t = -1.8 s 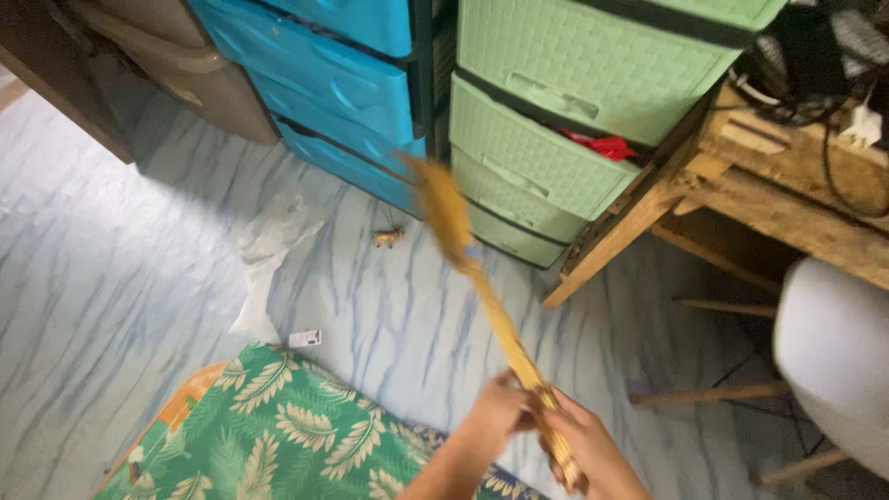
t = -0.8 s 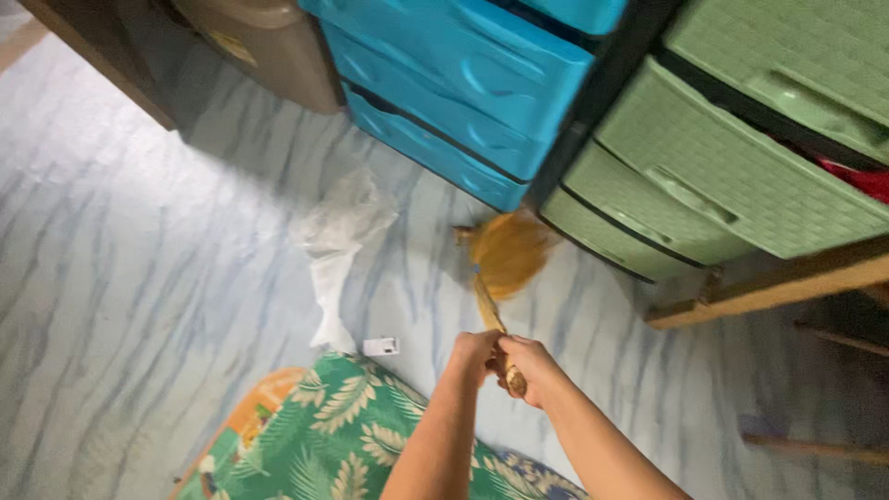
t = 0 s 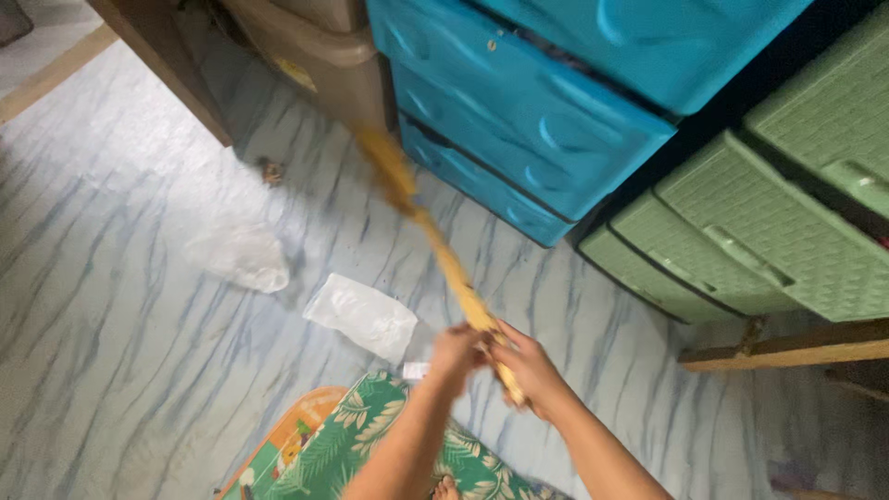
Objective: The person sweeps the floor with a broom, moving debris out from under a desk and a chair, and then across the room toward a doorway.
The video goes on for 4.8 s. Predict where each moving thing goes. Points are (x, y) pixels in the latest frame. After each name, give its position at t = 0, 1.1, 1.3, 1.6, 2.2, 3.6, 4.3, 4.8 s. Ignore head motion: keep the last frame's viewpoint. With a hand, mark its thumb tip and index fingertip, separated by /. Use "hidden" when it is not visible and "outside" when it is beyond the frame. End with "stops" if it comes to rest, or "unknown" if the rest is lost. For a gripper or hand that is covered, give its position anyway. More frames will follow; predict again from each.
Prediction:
yellow grass broom: (438, 250) (387, 320) (341, 294) (362, 272) (491, 290) (476, 182) (354, 250) (237, 207)
crumpled clear plastic bag: (239, 254) (159, 230) stops
flat white plastic bag: (361, 315) (320, 299) (284, 287) (240, 273) (272, 228) (272, 228) (263, 214) (174, 225)
small white card: (415, 371) hidden hidden (322, 324) (332, 315) stops
left hand: (482, 333)/(489, 330) (394, 344)/(388, 343) (367, 316)/(360, 324) (439, 377)/(445, 350) (513, 320)/(509, 332) (508, 232)/(513, 237) (399, 279)/(401, 271) (318, 215)/(324, 217)
right hand: (493, 351)/(491, 320) (372, 343)/(365, 353) (358, 319)/(352, 329) (449, 350)/(436, 341) (503, 320)/(499, 332) (513, 239)/(507, 247) (395, 266)/(397, 277) (320, 215)/(318, 227)

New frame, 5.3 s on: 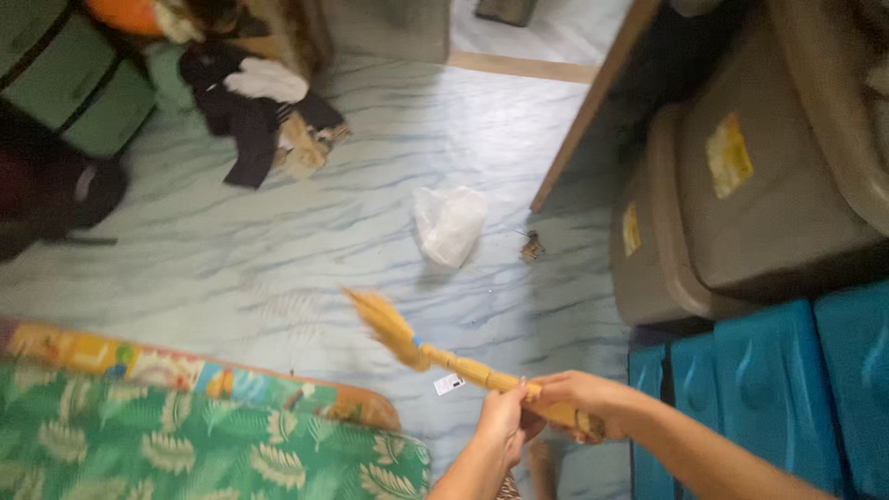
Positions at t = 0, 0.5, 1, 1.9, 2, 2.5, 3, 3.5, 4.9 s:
yellow grass broom: (444, 358) (464, 343) (469, 215) (371, 313) (387, 300) (398, 205) (284, 272) (345, 266) (257, 276)
small white card: (449, 383) (457, 304) (464, 240) (459, 229) stops
left hand: (522, 382)/(526, 385) (503, 353)/(513, 355) (513, 242)/(520, 242) (415, 317)/(421, 318) (426, 306)/(434, 307) (446, 232)/(453, 231) (375, 303)/(376, 306) (393, 288)/(400, 293) (309, 298)/(316, 303)
right hand: (535, 396)/(518, 398) (504, 357)/(510, 366) (516, 239)/(513, 246) (417, 309)/(423, 317) (426, 302)/(433, 310) (443, 230)/(439, 237) (371, 291)/(362, 301) (392, 284)/(391, 291) (308, 293)/(306, 300)

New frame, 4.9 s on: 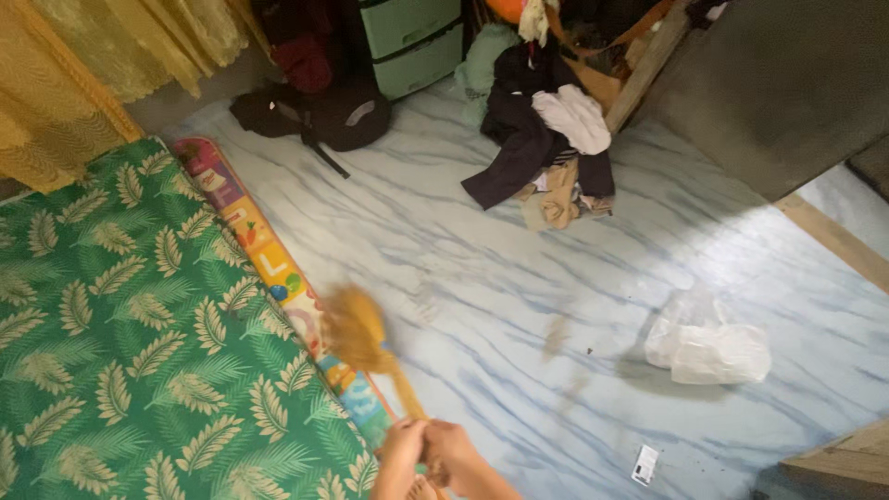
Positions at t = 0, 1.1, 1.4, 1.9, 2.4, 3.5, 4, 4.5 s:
yellow grass broom: (389, 364) (357, 272) (343, 258) (465, 282) (500, 269) (341, 183) (422, 232) (430, 197)
left hand: (424, 421)/(427, 426) (367, 377)/(370, 375) (359, 309)/(365, 314) (484, 335)/(476, 341) (488, 362)/(491, 357) (354, 218)/(362, 227) (444, 277)/(430, 288) (395, 244)/(394, 256)
right hand: (428, 432)/(420, 439) (366, 364)/(360, 372) (358, 305)/(353, 312) (487, 338)/(479, 347) (486, 363)/(479, 369) (348, 229)/(347, 236) (441, 294)/(437, 299) (437, 304)/(433, 307)

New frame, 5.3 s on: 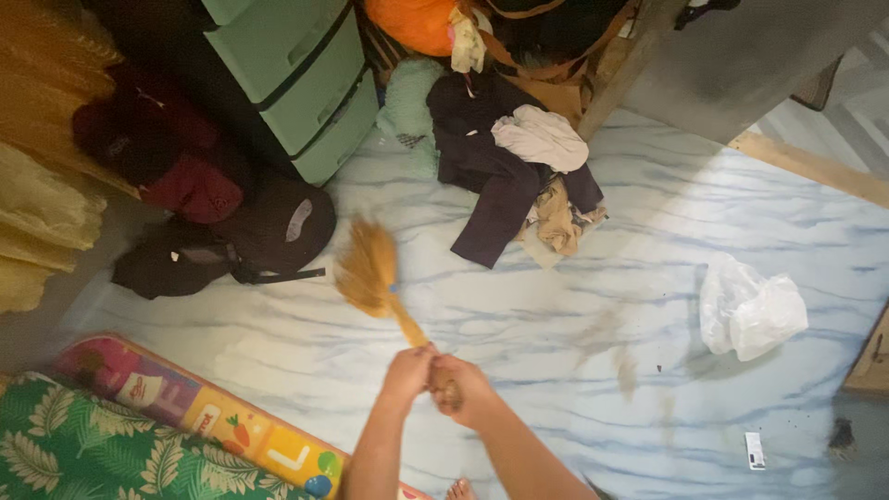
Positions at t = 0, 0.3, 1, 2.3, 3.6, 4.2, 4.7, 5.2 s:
yellow grass broom: (397, 308) (481, 333) (598, 387) (393, 189) (509, 360) (604, 338) (711, 288) (658, 350)
crumpled clear plastic bag: (726, 294) (726, 294) (726, 294) (726, 294) (726, 294) (726, 294) (742, 263) (736, 308)
flat white plastic bag: (770, 317) (770, 317) (770, 317) (770, 317) (770, 317) (770, 317) (755, 304) (737, 342)
left hand: (430, 346)/(435, 362) (524, 384)/(526, 393) (636, 475)/(632, 477) (403, 229)/(411, 238) (511, 401)/(507, 412) (618, 371)/(614, 390) (699, 350)/(707, 359) (706, 447)/(708, 456)
right hand: (437, 359)/(436, 367) (533, 387)/(530, 396) (636, 485)/(625, 483) (404, 231)/(400, 236) (501, 393)/(495, 410) (603, 374)/(597, 383) (697, 351)/(688, 345) (740, 466)/(715, 441)

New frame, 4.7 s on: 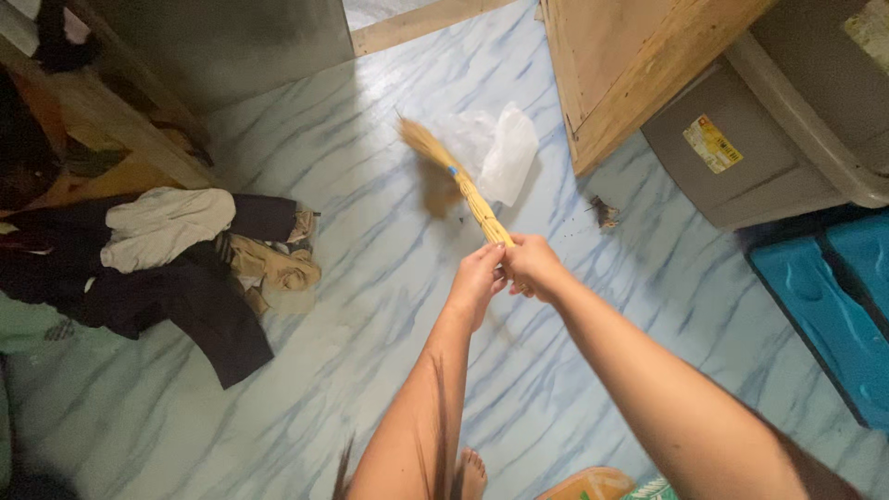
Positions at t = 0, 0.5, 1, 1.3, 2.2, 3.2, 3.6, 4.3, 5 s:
yellow grass broom: (463, 185) (464, 301) (490, 398) (518, 314) (565, 370) (506, 161) (517, 132) (796, 285) (628, 319)
crumpled clear plastic bag: (463, 143) (506, 159) stops
flat white plastic bag: (510, 154) (534, 170) (534, 170) (534, 170) (534, 170) (534, 170) (533, 142) (636, 148) (636, 148)
small brown toy animal: (604, 214) (604, 214) (604, 214) (604, 214) (604, 214) (604, 214) (604, 214) (604, 214) (631, 253)
left hand: (499, 250)/(512, 249) (565, 347)/(573, 345) (575, 421)/(583, 421) (568, 365)/(578, 362) (689, 439)/(697, 440) (528, 235)/(540, 243) (551, 236)/(564, 234) (814, 425)/(821, 438) (604, 374)/(604, 393)
right hand: (498, 252)/(491, 249) (594, 360)/(564, 342) (585, 422)/(574, 423) (569, 366)/(570, 374) (771, 480)/(720, 439) (538, 248)/(531, 237) (574, 240)/(557, 229) (814, 481)/(836, 449) (612, 383)/(599, 384)

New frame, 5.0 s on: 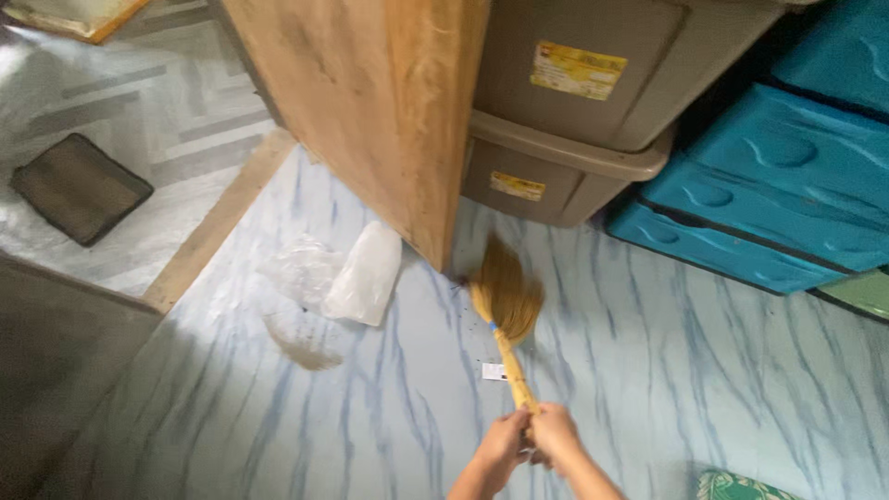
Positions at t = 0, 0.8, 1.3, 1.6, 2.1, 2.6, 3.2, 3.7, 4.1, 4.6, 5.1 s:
yellow grass broom: (501, 340) (373, 296) (580, 311) (585, 383) (411, 380) (301, 294) (420, 275) (493, 422) (365, 379) (439, 311) (583, 259)
crumpled clear plastic bag: (303, 269) (200, 244) (185, 274) (185, 274) (185, 274) (164, 216) (171, 242) stops
flat white plastic bag: (365, 275) (254, 237) (237, 292) (276, 305) (276, 305) (219, 244) (230, 272) stops
small white card: (495, 372) (495, 372) (495, 372) (495, 372) (382, 358) (245, 325) (223, 347) stops
small brown toy animal: (465, 282) (269, 281) hidden hidden hidden (174, 270) (174, 270) hidden hidden hidden hidden
left hand: (518, 404)/(531, 418) (445, 361)/(458, 368) (635, 423)/(655, 434) (612, 435)/(619, 458) (453, 406)/(449, 411) (371, 321)/(371, 332) (479, 326)/(487, 327) (522, 458)/(507, 491) (427, 413)/(426, 413) (495, 376)/(479, 380) (642, 317)/(632, 323)
right hand: (527, 411)/(520, 419) (452, 367)/(445, 372) (655, 456)/(656, 421) (620, 456)/(610, 462) (456, 418)/(449, 432) (372, 333)/(372, 347) (481, 362)/(479, 358) (496, 490)/outside (402, 430)/(394, 446) (488, 366)/(484, 383) (655, 334)/(646, 348)

